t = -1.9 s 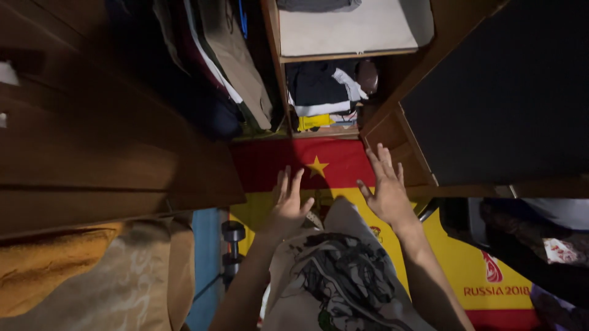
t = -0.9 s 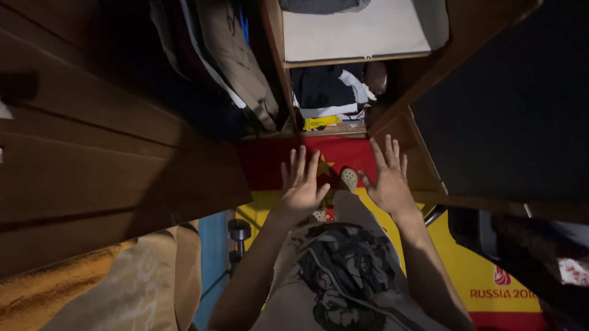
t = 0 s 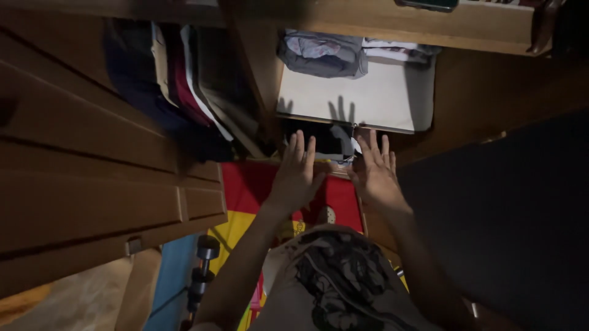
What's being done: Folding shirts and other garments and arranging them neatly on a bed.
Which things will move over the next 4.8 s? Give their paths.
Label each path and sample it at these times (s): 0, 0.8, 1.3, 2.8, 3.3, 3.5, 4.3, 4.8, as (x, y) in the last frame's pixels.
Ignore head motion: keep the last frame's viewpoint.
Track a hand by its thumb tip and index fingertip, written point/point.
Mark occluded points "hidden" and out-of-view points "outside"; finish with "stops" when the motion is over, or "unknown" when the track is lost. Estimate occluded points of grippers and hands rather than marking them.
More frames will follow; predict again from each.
grey pinstriped baseball shirt: (398, 44) (398, 44) (398, 44) (398, 44) (398, 44) (398, 44) (411, 41) (394, 60)
left hand: (324, 171)/(311, 136) (309, 150)/(295, 113) (282, 152)/(271, 117) (337, 178)/(335, 144) (354, 153)/(361, 122) (347, 127)/(358, 102) (382, 34)/(386, 26) (373, 62)/(379, 58)
right hand: (349, 169)/(360, 136) (339, 160)/(353, 125) (328, 183)/(353, 141) (386, 198)/(410, 164) (396, 168)/(420, 130) (389, 145)/(410, 108) (400, 89)/(413, 81) (418, 59)/(397, 47)

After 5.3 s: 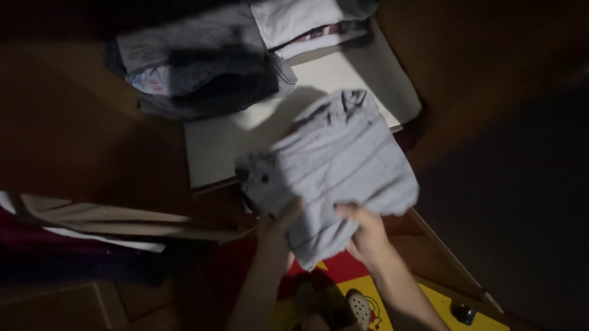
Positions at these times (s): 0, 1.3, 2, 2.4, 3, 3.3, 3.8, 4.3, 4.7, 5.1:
left hand: (294, 202)/(284, 182) outside unknown
right hand: (343, 210)/(326, 205) outside unknown

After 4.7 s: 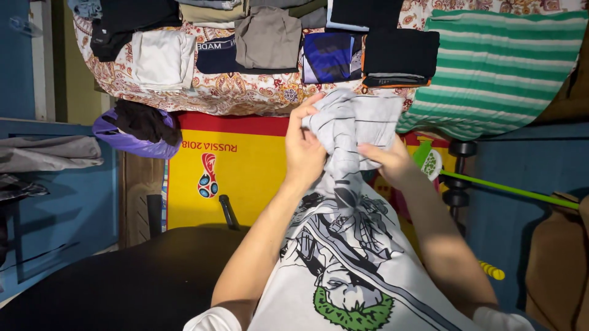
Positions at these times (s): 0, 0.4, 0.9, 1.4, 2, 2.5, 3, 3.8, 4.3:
grey pinstriped baseball shirt: (348, 133) (358, 120) (381, 109) (345, 120) (370, 130) (380, 103) (368, 96) (373, 82) (338, 87)
left hand: (335, 129)/(318, 111) (347, 132)/(354, 115) (292, 137)/(289, 103) (351, 137)/(342, 97) (358, 134)/(342, 82) (339, 100)/(359, 76) (328, 75)/(340, 62) (307, 65)/(323, 44) (335, 68)/(351, 47)
right hand: (384, 130)/(361, 117) (368, 136)/(370, 124) (481, 118)/(492, 90) (368, 117)/(359, 114) (379, 127)/(365, 119) (410, 105)/(407, 99) (393, 112)/(382, 104) (425, 108)/(448, 81) (395, 107)/(401, 54)

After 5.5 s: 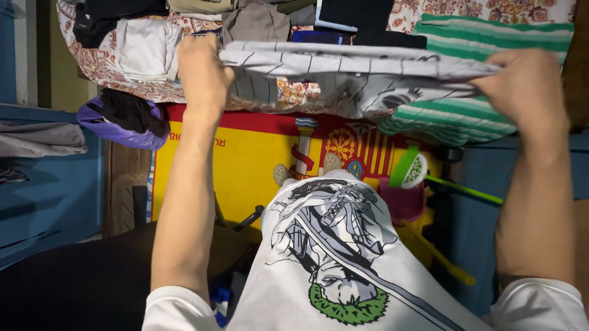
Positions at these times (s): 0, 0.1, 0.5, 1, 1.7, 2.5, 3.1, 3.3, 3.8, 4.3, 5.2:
grey pinstriped baseball shirt: (357, 74) (369, 61) (392, 26) (421, 33) outside (379, 1) outside outside outside outside outside
left hand: (224, 67)/(216, 53) (218, 53)/(213, 35) outside unknown
right hand: (464, 79)/(486, 67) (499, 66)/(514, 52) outside (581, 27)/(585, 33) outside (495, 78)/(494, 71) outside outside outside outside outside

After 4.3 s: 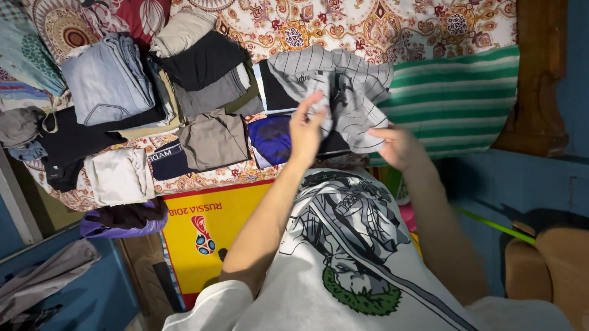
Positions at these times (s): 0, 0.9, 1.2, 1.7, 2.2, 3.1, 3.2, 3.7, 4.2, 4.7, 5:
grey pinstriped baseball shirt: (339, 94) (337, 92) (338, 93) (341, 95) (412, 66) (496, 57) (498, 46) outside outside (420, 90) (414, 107)
left hand: (322, 114)/(320, 94) (352, 135)/(346, 101) (354, 142)/(355, 108) (360, 139)/(347, 109) (387, 122)/(373, 96) (437, 106)/(421, 66) (410, 63)/(416, 41) outside outside (382, 150)/(381, 144) (381, 159)/(378, 156)
right hand: (371, 129)/(363, 112) (369, 121)/(353, 112) (372, 109)/(353, 112) (372, 113)/(361, 106) (493, 67)/(491, 81) outside outside outside outside (494, 152)/(495, 151) (484, 150)/(488, 150)

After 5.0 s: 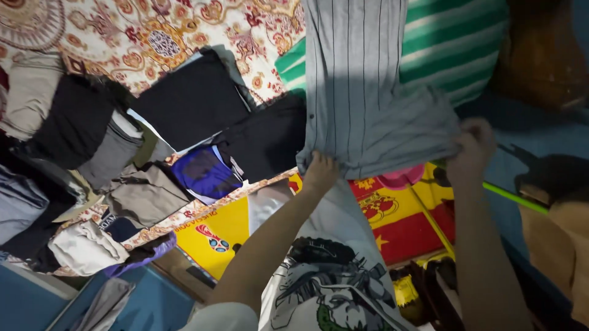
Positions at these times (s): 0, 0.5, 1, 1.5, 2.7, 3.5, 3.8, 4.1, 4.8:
grey pinstriped baseball shirt: (357, 92) (350, 84) (350, 56) (343, 55) (354, 52) (372, 67) (354, 53) (354, 53) (353, 58)
left hand: (334, 171)/(331, 165) (334, 169)/(333, 165) (318, 66)/(314, 42) (317, 84)/(318, 62) (330, 61)/(328, 35) (341, 76)/(348, 68) (322, 47)/(298, 27) (332, 63)/(297, 57) (333, 41)/(329, 43)
right hand: (462, 139)/(468, 140) (368, 130)/(352, 114) (406, 85)/(394, 86) (364, 81)/(379, 77) (380, 65)/(406, 32) (405, 61)/(422, 58) (381, 57)/(405, 41) (380, 49)/(394, 43) (366, 53)/(376, 25)

